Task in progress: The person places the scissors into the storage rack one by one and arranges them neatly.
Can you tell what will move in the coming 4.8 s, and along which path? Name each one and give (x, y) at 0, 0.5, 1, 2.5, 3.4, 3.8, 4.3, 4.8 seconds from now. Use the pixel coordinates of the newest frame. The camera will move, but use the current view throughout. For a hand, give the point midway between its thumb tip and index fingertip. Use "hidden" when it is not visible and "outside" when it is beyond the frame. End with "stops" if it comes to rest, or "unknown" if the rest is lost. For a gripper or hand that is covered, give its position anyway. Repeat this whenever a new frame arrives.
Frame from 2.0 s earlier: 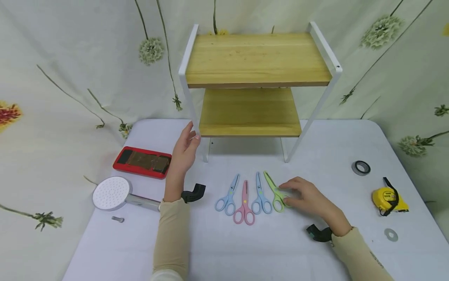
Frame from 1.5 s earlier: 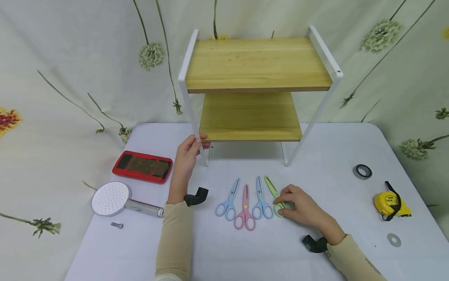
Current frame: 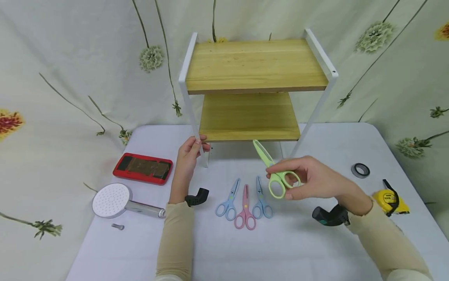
green scissors: (275, 170) (225, 76) (207, 63) (204, 68) stops
right hand: (265, 184) (212, 94) (189, 70) (242, 145) (258, 208) (257, 208) (260, 207) (261, 203)

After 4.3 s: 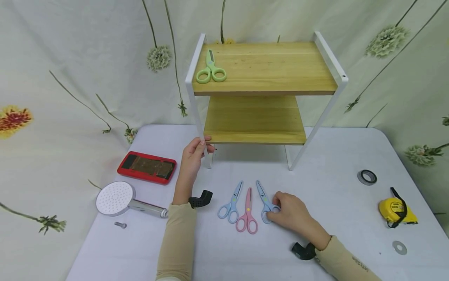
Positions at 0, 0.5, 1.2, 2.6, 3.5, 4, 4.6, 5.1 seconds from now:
blue scissors: (267, 203) (268, 201) (267, 201) (246, 65) (239, 68) stops
pink scissors: (248, 213) (248, 213) (248, 213) (248, 213) (248, 213) (248, 213) (250, 210) (256, 206)
right hand: (263, 210) (264, 206) (259, 204) (231, 79) (233, 80) (247, 180) (244, 217) (251, 212)

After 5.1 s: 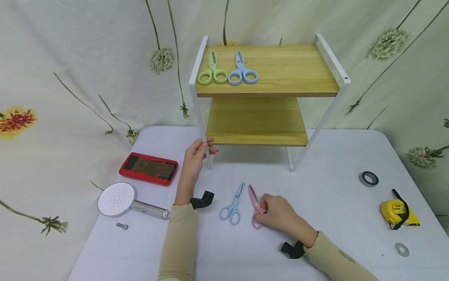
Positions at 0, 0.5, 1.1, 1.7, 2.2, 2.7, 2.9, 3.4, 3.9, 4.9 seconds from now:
pink scissors: (257, 208) (259, 204) (287, 148) (279, 63) (269, 68) stops
right hand: (253, 213) (248, 210) (275, 165) (262, 79) (254, 81) (256, 78) (268, 77) (246, 167) (225, 212) (230, 210)

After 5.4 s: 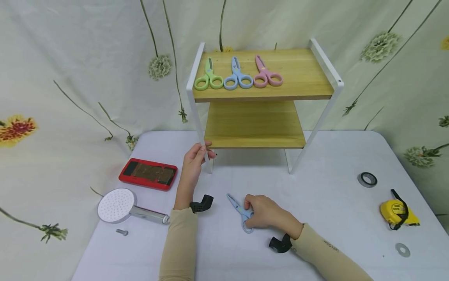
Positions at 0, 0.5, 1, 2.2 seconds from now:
light blue scissors: (243, 212) (270, 178) (295, 95) (294, 71)
right hand: (239, 216) (266, 185) (295, 100) (289, 67)

